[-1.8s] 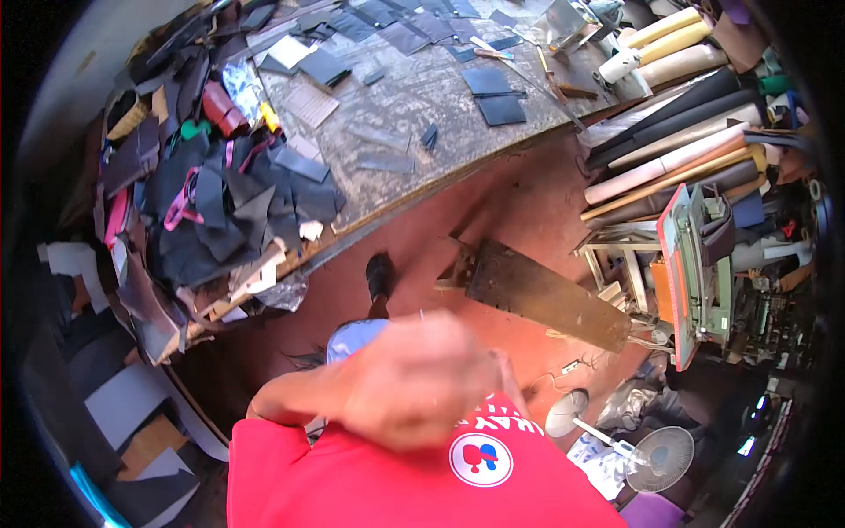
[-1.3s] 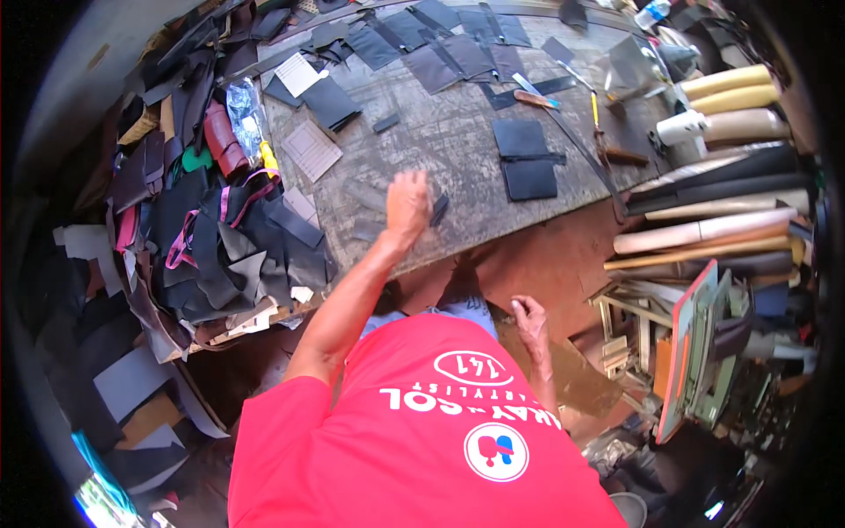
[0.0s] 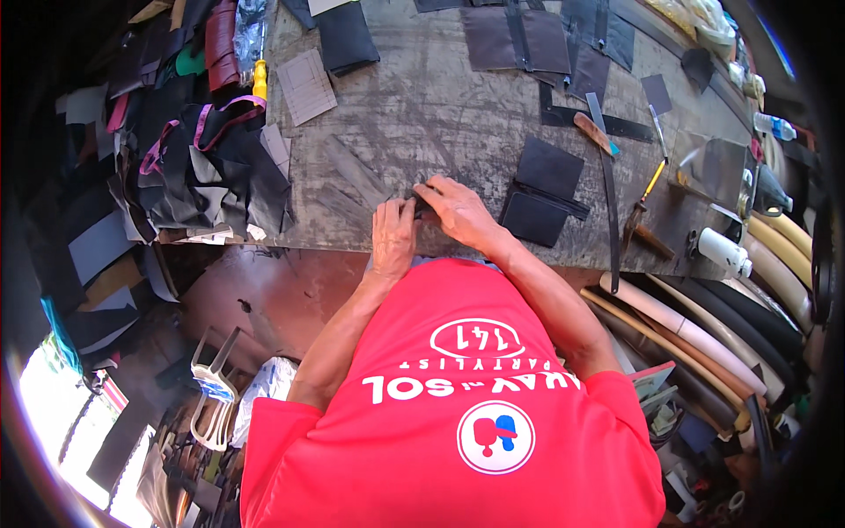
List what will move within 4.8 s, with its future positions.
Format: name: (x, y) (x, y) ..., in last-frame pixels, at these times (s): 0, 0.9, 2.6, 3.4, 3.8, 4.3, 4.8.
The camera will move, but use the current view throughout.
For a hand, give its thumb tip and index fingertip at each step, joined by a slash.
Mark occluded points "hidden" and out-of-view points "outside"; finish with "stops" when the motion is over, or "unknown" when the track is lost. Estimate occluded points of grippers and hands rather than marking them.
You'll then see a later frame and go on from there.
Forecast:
stack of small black leather strips: (419, 205) (431, 151) (426, 114) (421, 119) stops
small black leather strip: hidden hidden hidden (460, 214) (475, 237) (451, 215) (442, 214)
left hand: (414, 224)/(412, 198) (422, 165)/(421, 142) (414, 122)/(414, 107) (445, 201)/(458, 199) (456, 222)/(457, 224) (427, 207)/(433, 207) (389, 301)/(391, 296)
right hand: (429, 210)/(421, 191) (443, 173)/(468, 128) (504, 261)/(511, 245) (482, 214)/(472, 211) (489, 235)/(481, 240) (576, 222)/(571, 218) (589, 131)/(592, 117)

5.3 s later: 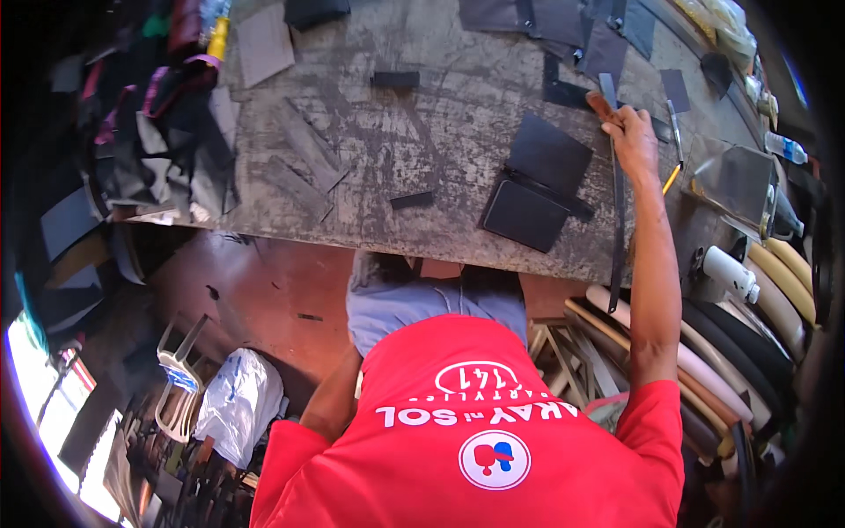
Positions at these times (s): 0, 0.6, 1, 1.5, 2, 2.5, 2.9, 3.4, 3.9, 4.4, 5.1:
wooden-handled knife with blue tape: (602, 110) (504, 197) (457, 218) (457, 223) (483, 229) (474, 138) (474, 138) (474, 138) (474, 138) (474, 138) (480, 240)
long grey strip: (310, 143) (310, 143) (310, 143) (310, 143) (311, 140) (312, 138) (313, 137) (205, 138) (211, 133) stops
shorter grey strip: (298, 189) (298, 189) (298, 189) (298, 189) (298, 189) (274, 165) (257, 148) (147, 122) (177, 139) stops
left hand: (370, 321)/(371, 319) (355, 301)/(357, 298) (333, 295)/(335, 290) (293, 198)/(289, 179) (326, 157)/(322, 129) (335, 171)/(324, 142) (290, 154)/(283, 137) (179, 136)/(167, 106) (406, 214)/(406, 188) (393, 207)/(395, 198) (386, 219)/(406, 199)
right hand: (610, 127)/(621, 119) (505, 200)/(503, 182) (461, 231)/(460, 203) (468, 231)/(463, 204) (476, 215)/(491, 190) (364, 173)/(361, 141) (334, 168)/(331, 151) (228, 196)/(218, 162) (444, 259)/(444, 249) (471, 194)/(478, 178) (471, 232)/(470, 228)

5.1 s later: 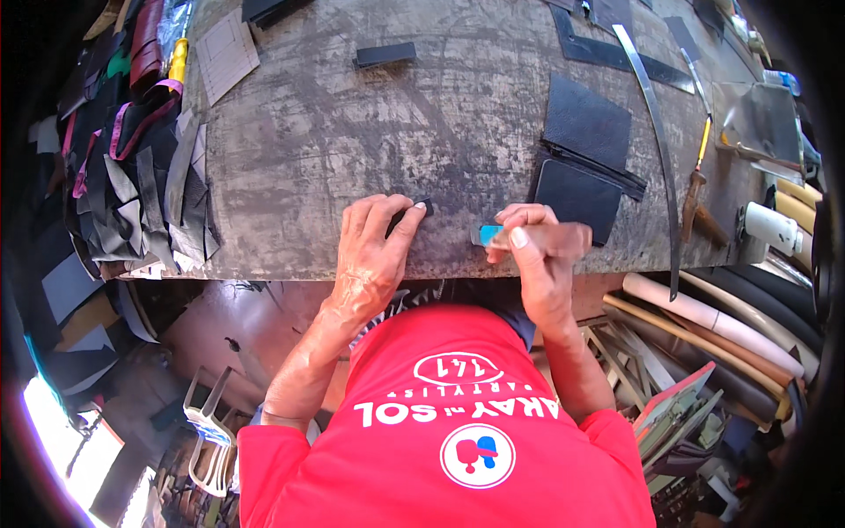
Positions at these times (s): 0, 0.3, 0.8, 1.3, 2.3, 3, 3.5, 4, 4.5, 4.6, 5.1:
small black leather strip: (415, 211) (436, 234) (434, 234) (436, 233) (436, 231) (436, 234) (434, 235) (435, 234) (413, 240) stops
wooden-handled knife with blue tape: (528, 239) (511, 274) (478, 280) (477, 281) (483, 281) (503, 264) (482, 279) (488, 275) (490, 269) (475, 280) (458, 284)
left hand: (401, 238)/(421, 207) (409, 261)/(438, 231) (417, 274)/(441, 239) (420, 276)/(435, 236) (415, 277)/(434, 234) (414, 282)/(433, 237) (415, 283)/(433, 238) (412, 280)/(441, 239) (396, 286)/(413, 241) (399, 287)/(413, 242) (405, 288)/(414, 243)
right hand: (513, 232)/(511, 226) (496, 273)/(497, 247) (473, 283)/(468, 249) (472, 292)/(465, 249) (476, 287)/(467, 246) (477, 266)/(478, 236) (478, 288)/(465, 246) (480, 288)/(467, 245) (477, 270)/(474, 239) (462, 277)/(459, 248) (458, 293)/(441, 249)

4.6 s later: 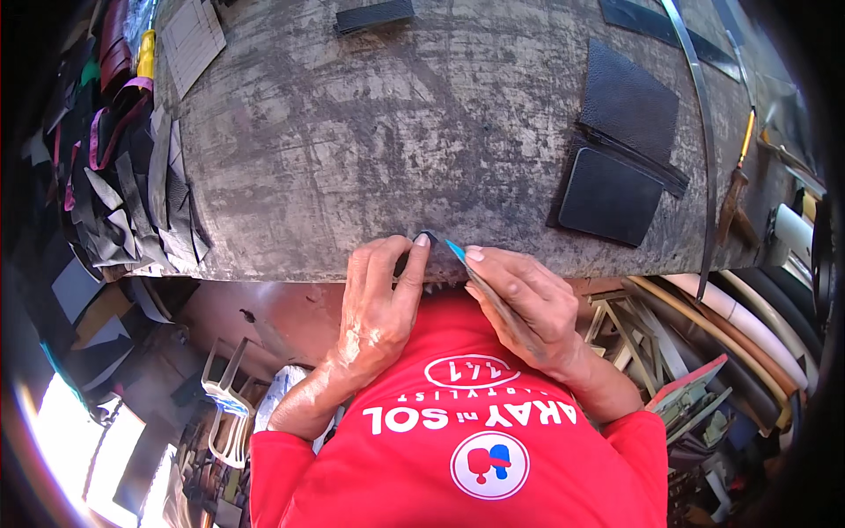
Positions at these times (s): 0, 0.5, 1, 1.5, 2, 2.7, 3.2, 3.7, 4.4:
wooden-handled knife with blue tape: (492, 293) (472, 297) (482, 294) (488, 284) (483, 288) (498, 259) (462, 300) (460, 300) (484, 283)
right hand: (478, 283)/(475, 255) (472, 302)/(453, 256) (472, 302)/(455, 251) (475, 281)/(463, 250) (482, 290)/(452, 252) (492, 270)/(491, 241) (456, 306)/(456, 262) (455, 311)/(454, 262) (464, 284)/(463, 253)

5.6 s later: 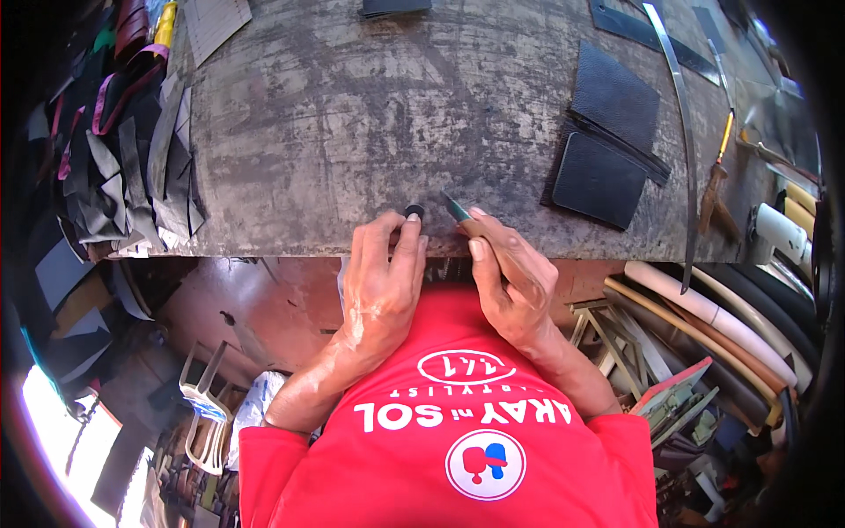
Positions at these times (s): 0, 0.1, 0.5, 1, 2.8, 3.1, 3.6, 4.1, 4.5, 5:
wooden-handled knife with blue tape: (488, 246) (482, 249) (465, 256) (464, 257) (476, 250) (473, 246) (474, 254) (477, 250) (476, 250) (462, 251)
left hand: (418, 249)/(416, 214) (425, 248)/(421, 215) (426, 252)/(419, 216) (427, 256)/(417, 214) (382, 251)/(402, 217) (386, 255)/(401, 219) (377, 248)/(404, 214) (376, 249)/(404, 214) (376, 250)/(403, 215) (371, 252)/(395, 217)
right hand: (470, 243)/(471, 219) (469, 249)/(471, 224) (453, 254)/(455, 227) (453, 254)/(454, 229) (460, 244)/(457, 225) (457, 241)/(450, 219) (460, 249)/(452, 225) (462, 249)/(454, 227) (460, 249)/(454, 228) (448, 248)/(439, 221)

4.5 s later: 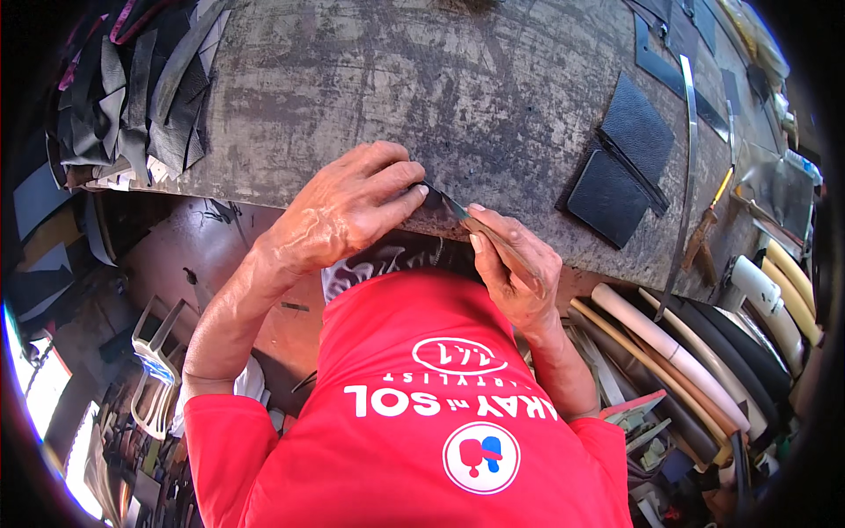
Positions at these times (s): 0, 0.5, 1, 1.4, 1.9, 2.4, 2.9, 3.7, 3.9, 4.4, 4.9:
small black leather strip: (428, 195) (426, 195) (361, 122) (355, 9) (324, 53) (308, 102) (310, 106) (316, 109) (314, 110) (317, 104) (315, 63)
wooden-handled knife with blue tape: (491, 238) (477, 236) (603, 95) (567, 66) stops
left hand: (385, 220)/(423, 189) (379, 221)/(413, 190) (343, 149)/(356, 125) (341, 35)/(349, 8) (319, 69)/(322, 30) (311, 117)/(303, 79) (312, 126)/(306, 85) (317, 126)/(311, 89) (316, 127)/(310, 89) (321, 121)/(312, 85) (305, 89)/(318, 56)
right hand: (473, 235)/(473, 212) (461, 231)/(462, 202) (563, 97)/(571, 72) (391, 221)/(418, 136) outside unknown

